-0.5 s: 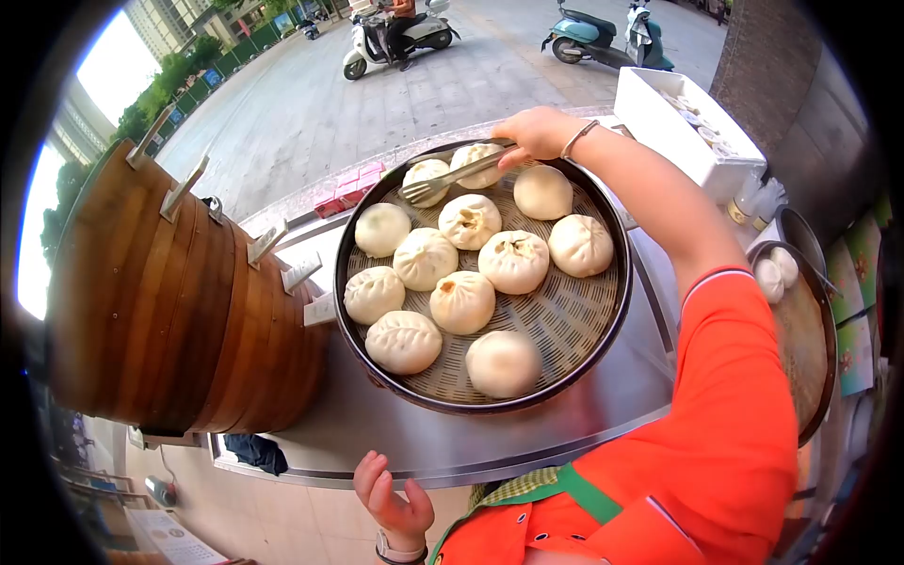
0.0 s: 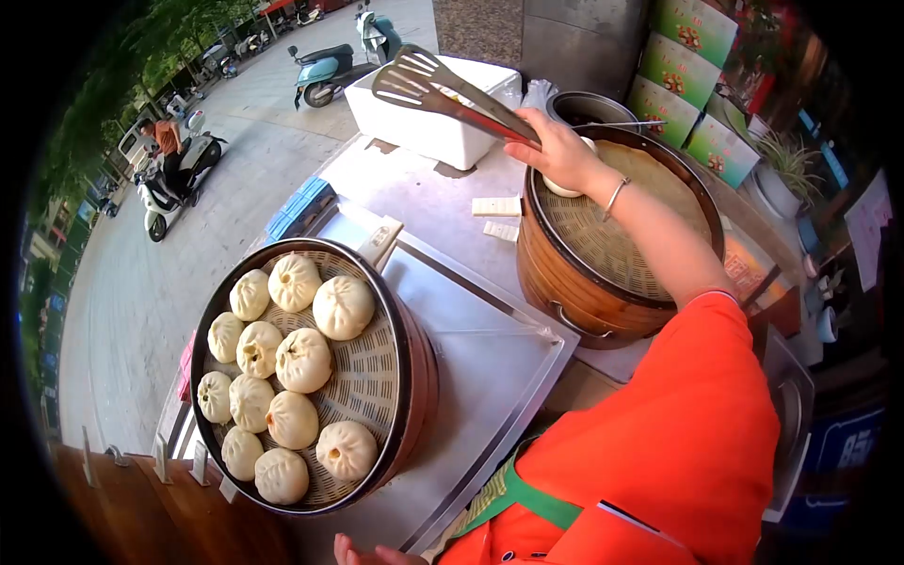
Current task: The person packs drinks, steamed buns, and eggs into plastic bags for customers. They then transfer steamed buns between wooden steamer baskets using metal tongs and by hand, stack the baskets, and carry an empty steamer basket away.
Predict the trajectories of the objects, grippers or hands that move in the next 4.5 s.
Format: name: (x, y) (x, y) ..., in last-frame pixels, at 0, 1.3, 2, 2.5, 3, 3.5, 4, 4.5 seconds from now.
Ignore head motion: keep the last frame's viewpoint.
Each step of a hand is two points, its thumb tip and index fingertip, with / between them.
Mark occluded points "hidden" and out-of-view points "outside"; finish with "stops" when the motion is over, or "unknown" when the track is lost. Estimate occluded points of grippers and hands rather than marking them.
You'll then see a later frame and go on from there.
metal tongs: (459, 102) (602, 181) (478, 201) (358, 361) (364, 345) (369, 321) (350, 349) (323, 395)
pleated white steamed bun: hidden (580, 169) (409, 247) (325, 418) (333, 412) (343, 418) (340, 409) (326, 415)
smooth white steamed bun: (565, 181) (599, 187) (487, 224) (366, 338) (369, 331) (366, 343) stops
steamed bun with orange-spotted top: (346, 449) (346, 449) (346, 449) (346, 449) (321, 452) (332, 460) stops
left hand: (381, 542)/(347, 548) (556, 441)/(563, 422) (514, 496)/(511, 494) (399, 556)/(380, 553) (333, 463)/(302, 448) (329, 477)/(295, 456) (309, 509)/(284, 491) (315, 544)/(292, 526)
right hand: (508, 149)/(514, 120) (635, 207)/(643, 184) (557, 214)/(552, 225) (401, 320)/(370, 291) (407, 297)/(360, 278) (417, 258)/(359, 251) (392, 296)/(347, 277) (343, 330)/(282, 341)

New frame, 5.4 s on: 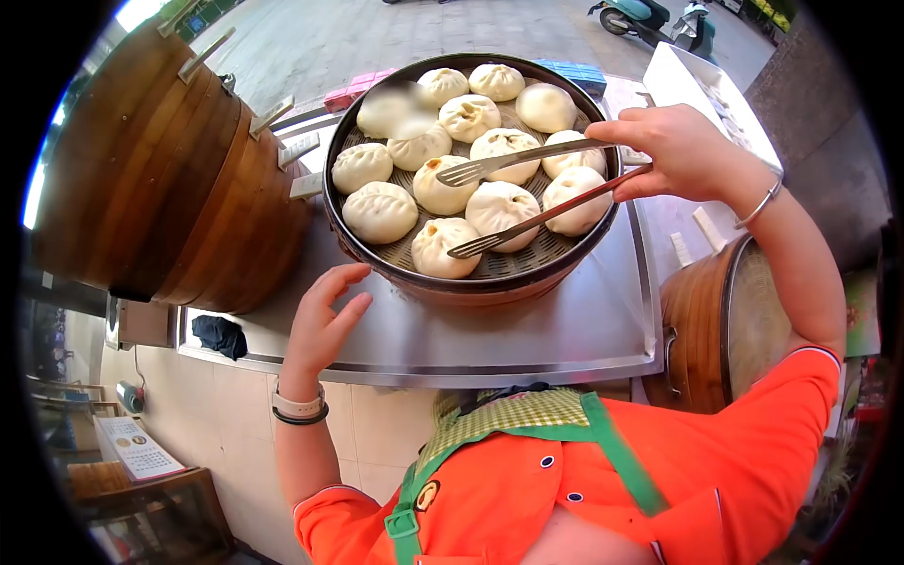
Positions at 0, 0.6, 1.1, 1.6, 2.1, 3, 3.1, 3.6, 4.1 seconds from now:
metal tongs: (540, 189) (488, 186) (582, 214) (828, 396) (817, 408) (846, 437) hidden hidden (93, 405)
wooden steamer basket with slatted base: (749, 318) (749, 318) (749, 318) (749, 349) (739, 344) (766, 361) (771, 368) (392, 532) (176, 484)
woven steamer liner mat: (759, 322) (759, 322) (759, 322) (759, 322) (830, 365) (866, 406) hidden outside (143, 498)
left hand: (367, 298)/(365, 271) (344, 321)/(341, 295) (393, 348)/(399, 324) (746, 310)/(758, 278) (779, 309)/(778, 303) (764, 276)/(764, 271) (757, 299)/(761, 292) (233, 561)/outside (174, 554)/(169, 551)
right hand: (631, 195)/(600, 132) (558, 164)/(550, 133) (646, 258)/(644, 191) (793, 419)/(803, 426) (780, 426)/(791, 426) (805, 455)/(821, 443) (821, 463)/(836, 446) outside (136, 432)/(122, 418)

